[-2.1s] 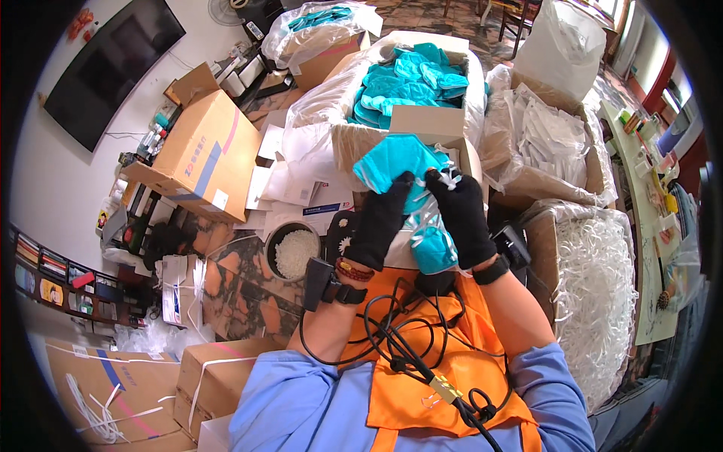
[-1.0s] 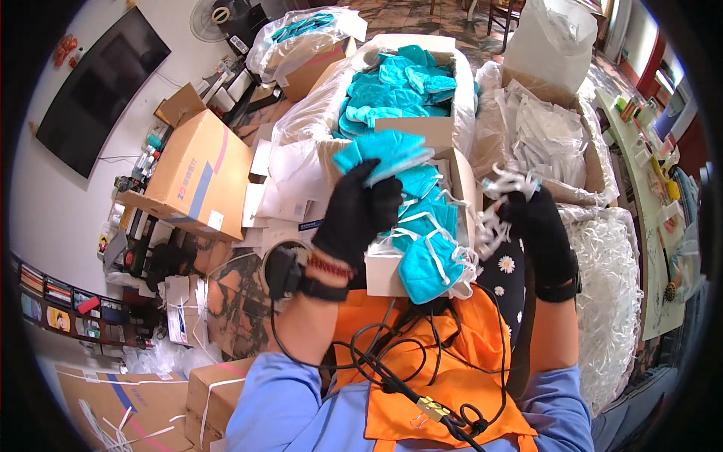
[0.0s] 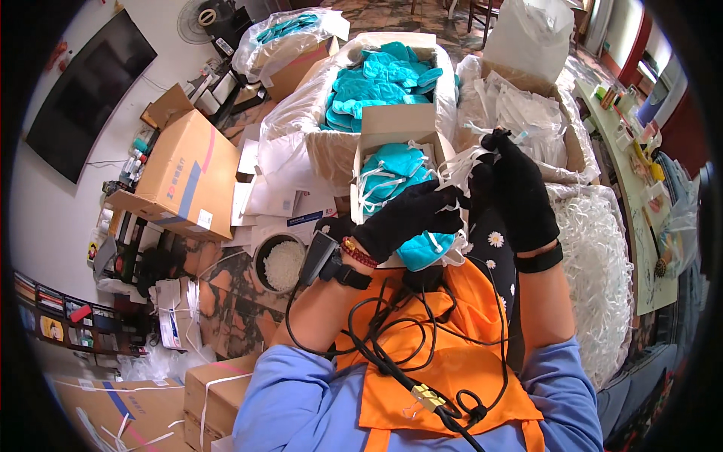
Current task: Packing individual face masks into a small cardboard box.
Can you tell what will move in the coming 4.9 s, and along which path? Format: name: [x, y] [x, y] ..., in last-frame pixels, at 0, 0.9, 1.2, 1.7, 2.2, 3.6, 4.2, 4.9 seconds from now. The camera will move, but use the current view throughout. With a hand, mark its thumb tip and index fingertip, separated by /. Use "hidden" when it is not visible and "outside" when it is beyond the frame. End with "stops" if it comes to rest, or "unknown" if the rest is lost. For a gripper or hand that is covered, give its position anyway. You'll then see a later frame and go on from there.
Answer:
bundle of white elastic straps: [460, 169] [446, 183] [447, 184] [452, 183] [452, 180] [457, 191] [445, 186] [449, 182]
left hand: [450, 203]/[462, 192] [456, 204]/[457, 195] [445, 211]/[451, 197] [454, 209]/[461, 198] [461, 211]/[464, 193] [427, 207]/[434, 200] [439, 216]/[451, 208] [430, 207]/[433, 198]
right hand: [495, 150]/[484, 150] [458, 182]/[460, 163] [472, 165]/[463, 164] [475, 147]/[463, 164] [467, 145]/[459, 163] [485, 161]/[485, 146] [465, 164]/[463, 152] [470, 156]/[468, 141]

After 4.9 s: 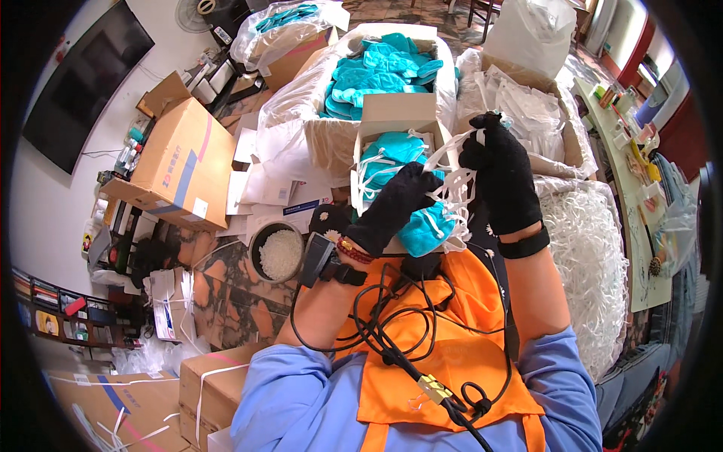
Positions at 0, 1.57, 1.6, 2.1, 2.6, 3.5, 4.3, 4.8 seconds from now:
bundle of white elastic straps: [451, 169] [449, 175] [449, 175] [456, 184] [446, 204] [449, 239] [446, 350] [442, 257]
left hand: [431, 195]/[434, 185] [450, 194]/[456, 186] [448, 189]/[454, 185] [448, 206]/[457, 216] [443, 213]/[444, 212] [437, 250]/[438, 253] [414, 359]/[397, 350] [435, 262]/[442, 250]
right hand: [472, 144]/[470, 130] [476, 122]/[463, 122] [477, 122]/[463, 123] [500, 115]/[482, 114] [488, 145]/[499, 112] [460, 242]/[451, 245] [510, 364]/[492, 368] [461, 203]/[456, 217]

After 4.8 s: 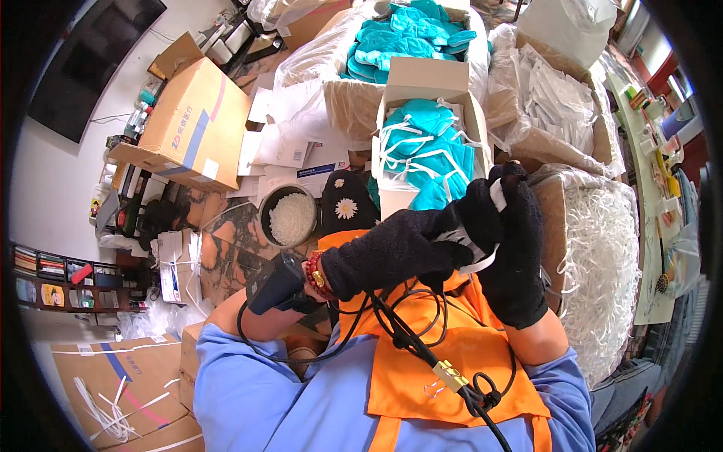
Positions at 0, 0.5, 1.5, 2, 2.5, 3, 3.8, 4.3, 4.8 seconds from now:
bundle of white elastic straps: [469, 246] [482, 298] [481, 336] [477, 270] [491, 261] [477, 260] [500, 219] [482, 218] [473, 226]
left hand: [460, 250]/[468, 236] [432, 302]/[426, 286] [425, 344]/[411, 329] [427, 265]/[429, 274] [418, 266]/[417, 268] [437, 243]/[437, 243] [287, 196]/[283, 185] [460, 246]/[470, 218] [448, 232]/[455, 224]
right hand: [498, 189]/[491, 204] [502, 275]/[501, 257] [552, 315]/[528, 332] [523, 185]/[501, 208] [534, 191]/[522, 212] [506, 194]/[497, 206] [532, 175]/[516, 168] [519, 159]/[498, 193] [518, 159]/[499, 183]

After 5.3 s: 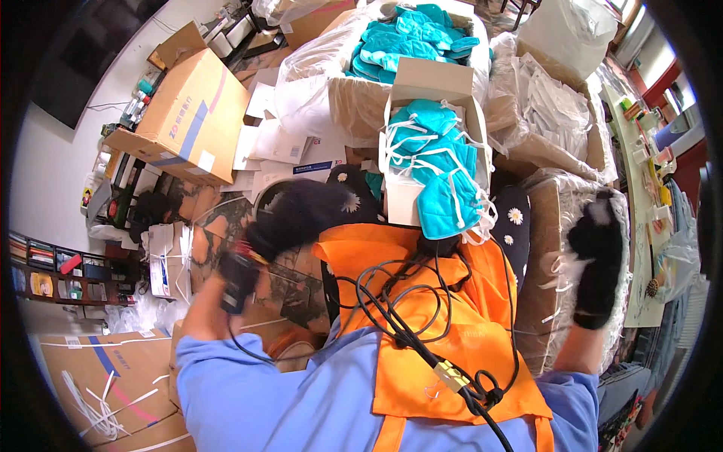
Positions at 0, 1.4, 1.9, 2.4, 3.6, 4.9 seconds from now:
stack of teal face masks: [450, 205] [478, 219] [468, 217] [472, 204] [483, 206] [479, 215]
left hand: [332, 215]/[337, 204] [456, 215]/[445, 169] [445, 215]/[454, 189] [445, 203]/[457, 186] [447, 204]/[458, 189] [451, 205]/[458, 185]
right hand: [589, 217]/[591, 203] [573, 199]/[575, 198] [471, 173]/[467, 145] [484, 161]/[482, 150] [606, 203]/[606, 195] [484, 223]/[494, 210]

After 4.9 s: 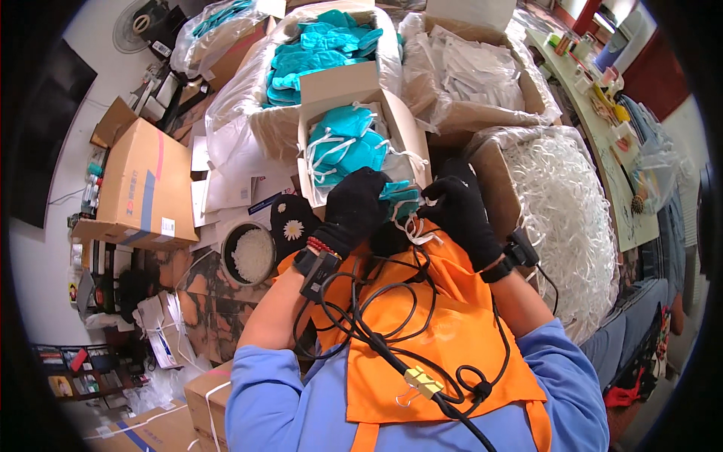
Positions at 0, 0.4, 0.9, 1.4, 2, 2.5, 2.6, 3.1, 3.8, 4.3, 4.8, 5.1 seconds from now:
stack of teal face masks: [402, 206] [394, 227] [388, 244] [389, 245] [403, 254] [396, 159] [405, 139] [397, 141] [384, 136] [397, 142] [397, 165] [398, 157]
pile of teal masks with white straps: [347, 144] [347, 144] [347, 144] [345, 139] [343, 144] [333, 141] stops
left hand: [386, 202]/[386, 180] [396, 202]/[386, 178] [394, 195]/[382, 181] [377, 175]/[372, 166] [320, 135]/[320, 113] [345, 129]/[368, 112] [338, 120]/[362, 107] [397, 166]/[389, 151] [383, 157]/[386, 167] [392, 169]/[400, 167] [430, 213]/[424, 184] [431, 216]/[423, 187]
right hand: [425, 208]/[431, 192] [426, 206]/[429, 200] [413, 247]/[407, 220] [402, 254]/[402, 239] [432, 243]/[422, 231] [429, 158]/[421, 154] [445, 144]/[429, 141] [419, 151]/[411, 147] [410, 185]/[403, 191] [428, 172]/[410, 179] [448, 131]/[439, 127] [464, 116]/[455, 123]

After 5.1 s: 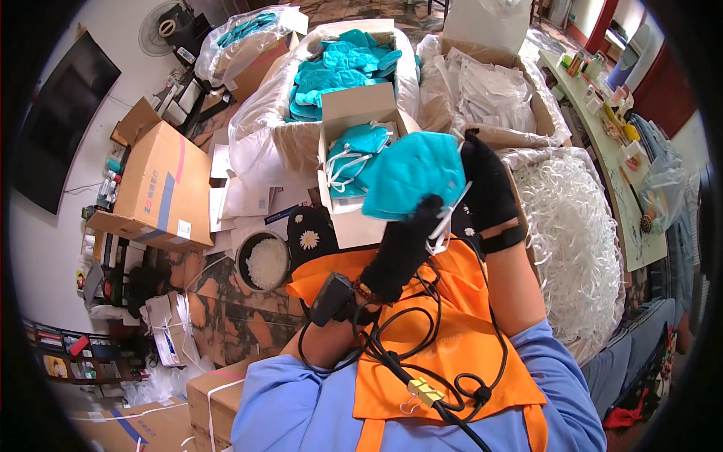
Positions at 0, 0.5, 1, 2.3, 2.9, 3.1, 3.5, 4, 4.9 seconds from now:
stack of teal face masks: [415, 175] [420, 175] [412, 179] [420, 176] [422, 193] [438, 170] [417, 173] [406, 166] [427, 209]
left hand: [443, 231]/[436, 204] [424, 215]/[419, 198] [430, 233]/[412, 210] [414, 202]/[432, 204] [414, 225]/[430, 234] [415, 216]/[425, 206] [423, 204]/[415, 198] [405, 186]/[401, 186] [448, 241]/[449, 216]
right hand: [477, 139]/[468, 145] [440, 191]/[436, 172] [444, 177]/[431, 164] [479, 180]/[471, 185] [430, 209]/[424, 199] [463, 185]/[455, 188] [442, 190]/[436, 185] [416, 208]/[411, 213] [544, 166]/[548, 157]

